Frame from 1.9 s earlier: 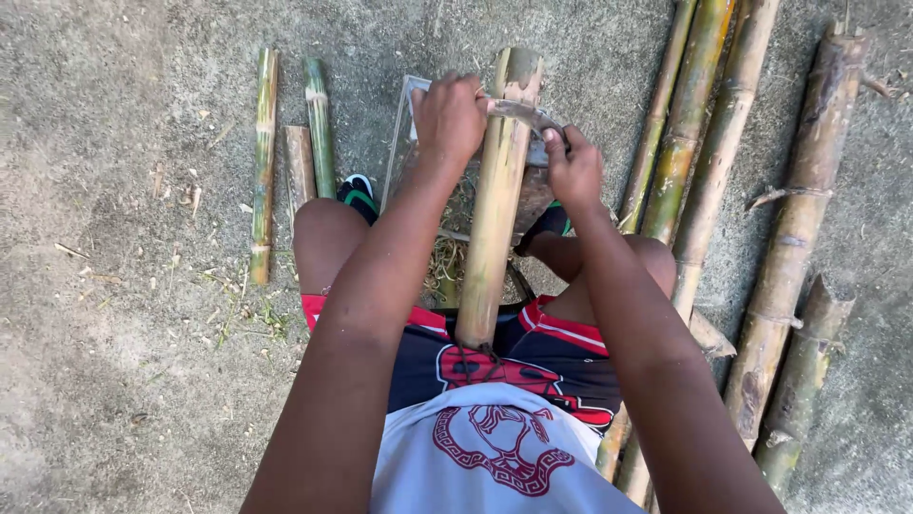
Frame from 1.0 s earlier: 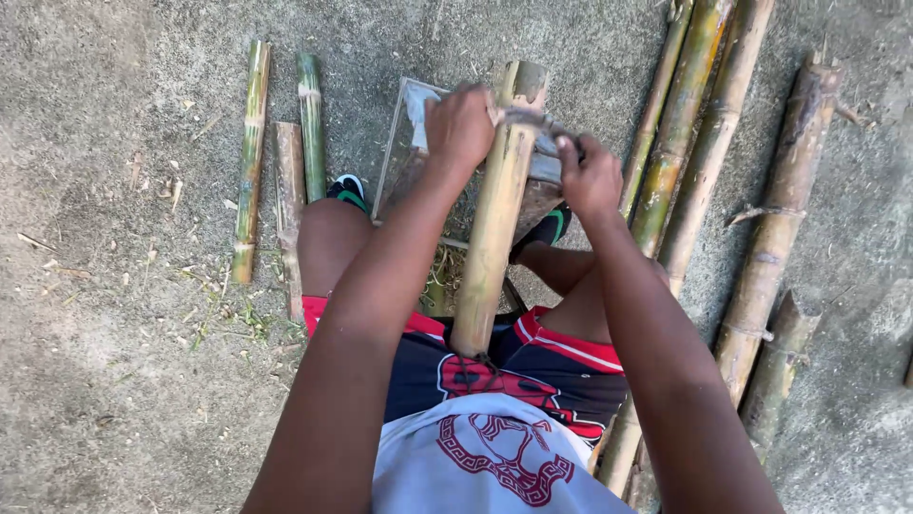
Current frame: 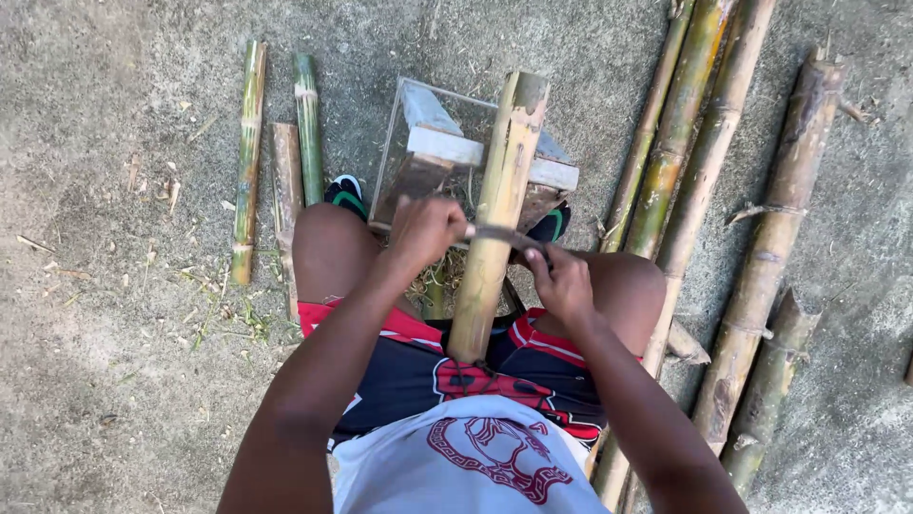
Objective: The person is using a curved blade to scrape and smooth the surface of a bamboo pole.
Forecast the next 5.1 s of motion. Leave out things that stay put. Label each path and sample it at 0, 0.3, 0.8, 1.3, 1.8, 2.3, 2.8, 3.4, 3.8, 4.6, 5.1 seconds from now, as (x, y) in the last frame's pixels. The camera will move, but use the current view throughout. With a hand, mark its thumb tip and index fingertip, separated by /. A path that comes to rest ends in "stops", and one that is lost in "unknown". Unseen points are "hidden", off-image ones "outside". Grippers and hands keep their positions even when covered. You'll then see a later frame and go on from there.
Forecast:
curved sickle blade: (519, 240) (542, 149) (554, 130) (534, 201) (545, 156) (552, 154) (535, 262) (583, 134) (565, 192) (562, 183) (523, 258)
left hand: (465, 219)/(460, 225) (490, 137)/(486, 140) (513, 108)/(501, 112) (484, 177)/(475, 189) (481, 140)/(481, 142) (498, 127)/(493, 130) (473, 242)/(474, 253) (523, 110)/(523, 115) (508, 162)/(503, 174) (497, 166)/(498, 171) (459, 264)/(450, 257)
right hand: (534, 247)/(539, 247) (554, 168)/(562, 182) (570, 149)/(581, 167) (548, 225)/(557, 238) (563, 178)/(570, 191) (570, 178)/(579, 197) (557, 279)/(563, 287) (599, 158)/(610, 175) (584, 214)/(587, 231) (576, 201)/(584, 214) (542, 279)/(546, 291)

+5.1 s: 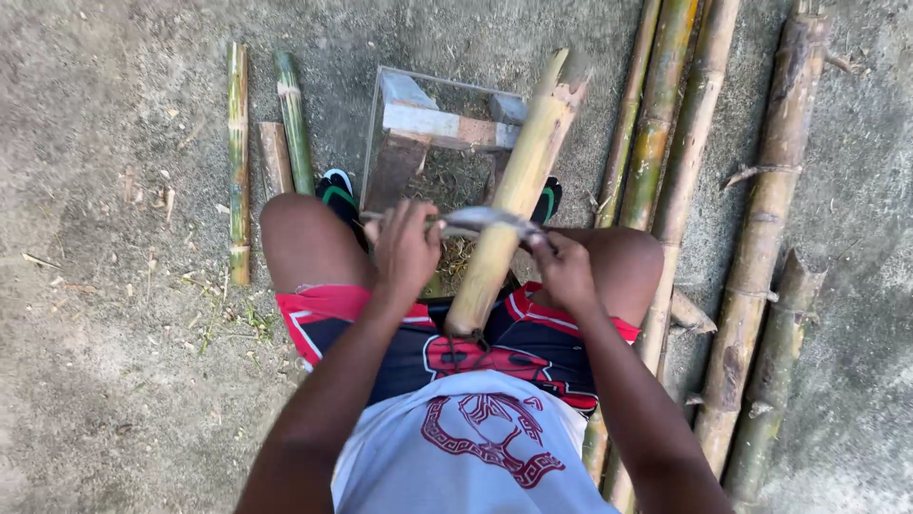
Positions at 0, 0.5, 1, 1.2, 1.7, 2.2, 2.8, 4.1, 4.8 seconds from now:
curved sickle blade: (508, 221) (633, 141) (552, 76) (514, 71) (516, 28) (513, 53) (517, 29) (504, 82) (513, 56)
pale scraped bamboo section: (518, 196) (493, 194) (475, 193) stops
left hand: (444, 233)/(436, 227) (496, 245)/(491, 228) (486, 228)/(471, 212) (463, 112)/(438, 72) (463, 15)/(454, 16) (453, 41)/(447, 45) (462, 13)/(455, 13) (445, 74)/(443, 78) (445, 53)/(445, 50)
right hand: (528, 241)/(535, 254) (635, 185)/(608, 196) (568, 103)/(557, 128) (539, 86)/(541, 113) (530, 39)/(538, 72) (527, 60)/(535, 82) (528, 42)/(540, 65) (523, 87)/(531, 110) (528, 64)/(540, 86)

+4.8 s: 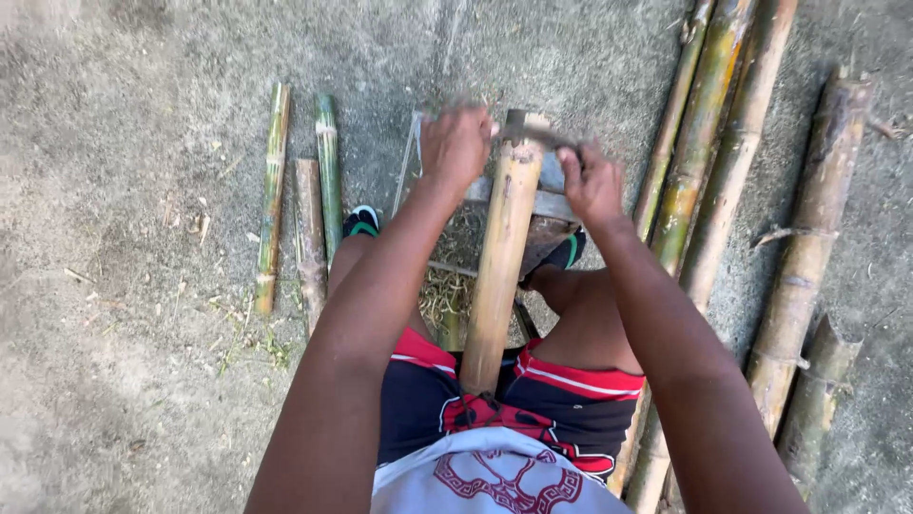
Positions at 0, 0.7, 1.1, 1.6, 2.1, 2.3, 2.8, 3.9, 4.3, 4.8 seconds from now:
curved sickle blade: (549, 138) (546, 125) (535, 154) (543, 142) (587, 139) (591, 145) (563, 132) (550, 141) (549, 129) (554, 124)
left hand: (483, 132)/(483, 130) (491, 112)/(484, 114) (478, 150)/(471, 156) (483, 133)/(478, 138) (513, 260)/(473, 228) (525, 271)/(486, 246) (516, 232)/(478, 186) (494, 139)/(489, 143) (502, 115)/(493, 114) (499, 122)/(493, 127)
right hand: (564, 146)/(574, 164) (559, 136)/(575, 151) (550, 161)/(566, 179) (559, 152)/(574, 163) (603, 166)/(589, 192) (609, 175)/(586, 197) (585, 147)/(575, 176) (564, 151)/(572, 171) (563, 138)/(575, 155) (567, 136)/(579, 157)

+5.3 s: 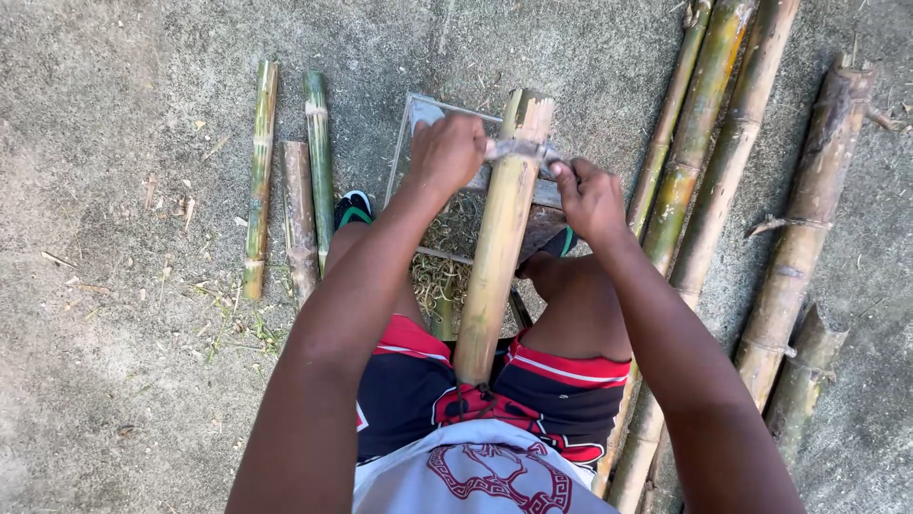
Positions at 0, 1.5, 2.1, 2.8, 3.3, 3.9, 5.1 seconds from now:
curved sickle blade: (539, 151) (546, 134) (548, 94) (549, 91) (534, 168) (539, 165) (570, 115)
left hand: (482, 147)/(479, 152) (488, 121)/(482, 126) (498, 82)/(488, 84) (495, 81)/(488, 84) (481, 158)/(476, 167) (482, 160)/(481, 157) (513, 282)/(467, 248)
right hand: (563, 161)/(570, 174) (566, 147)/(577, 170) (562, 107)/(582, 125) (560, 102)/(580, 122) (548, 180)/(564, 194) (553, 181)/(559, 196) (593, 144)/(584, 168)

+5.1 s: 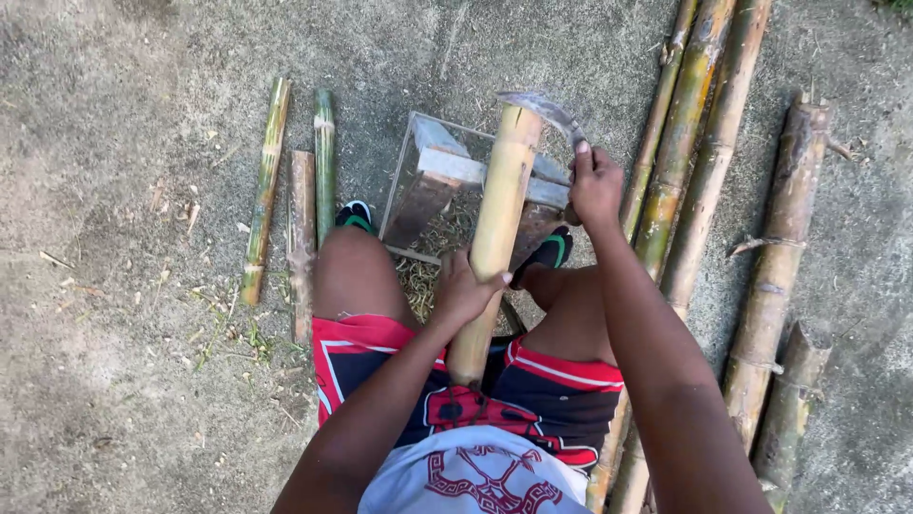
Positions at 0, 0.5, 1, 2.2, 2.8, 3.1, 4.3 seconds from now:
curved sickle blade: (562, 120) (559, 94) (547, 96) (543, 144) (548, 123) (553, 139) (531, 100)
left hand: (510, 274)/(467, 243) (504, 85)/(502, 68) (504, 85)/(493, 84) (499, 136)/(491, 137) (501, 118)/(493, 123) (501, 126)/(490, 127) (502, 65)/(504, 67)
right hand: (583, 146)/(575, 169) (573, 110)/(575, 132) (560, 107)/(573, 126) (561, 156)/(570, 172) (560, 126)/(571, 142) (557, 167)/(568, 168) (573, 120)/(569, 106)

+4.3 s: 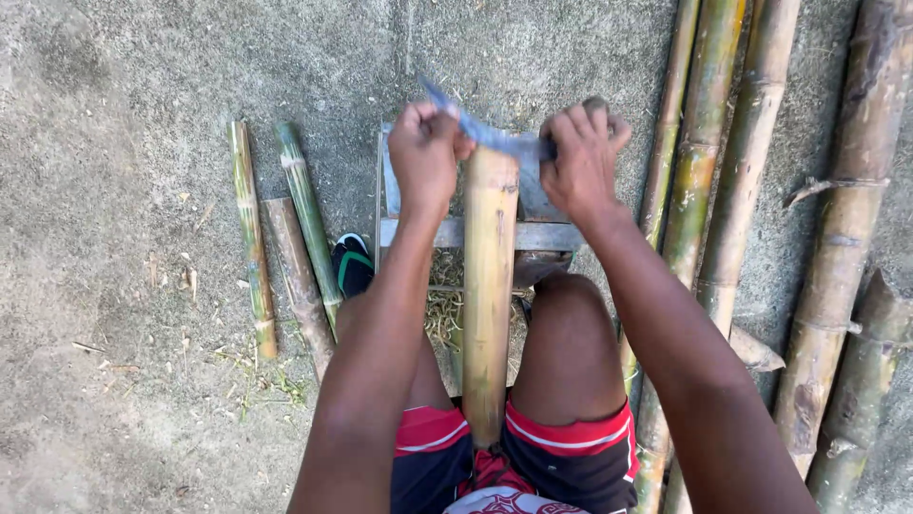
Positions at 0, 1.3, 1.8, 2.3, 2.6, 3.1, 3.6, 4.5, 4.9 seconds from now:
left hand: (452, 112)/(455, 112) (445, 112)/(447, 117) (443, 128)/(448, 138) (447, 130)/(450, 135) (447, 127)/(450, 135) (445, 128)/(453, 136) (444, 132)/(456, 140) (447, 125)/(460, 131) (444, 121)/(457, 130)
right hand: (558, 148)/(549, 136) (557, 140)/(550, 126) (560, 148)/(551, 140) (562, 142)/(552, 136) (560, 140)/(552, 136) (560, 137)/(550, 133) (557, 138)/(550, 133) (561, 121)/(553, 123) (564, 138)/(556, 135)

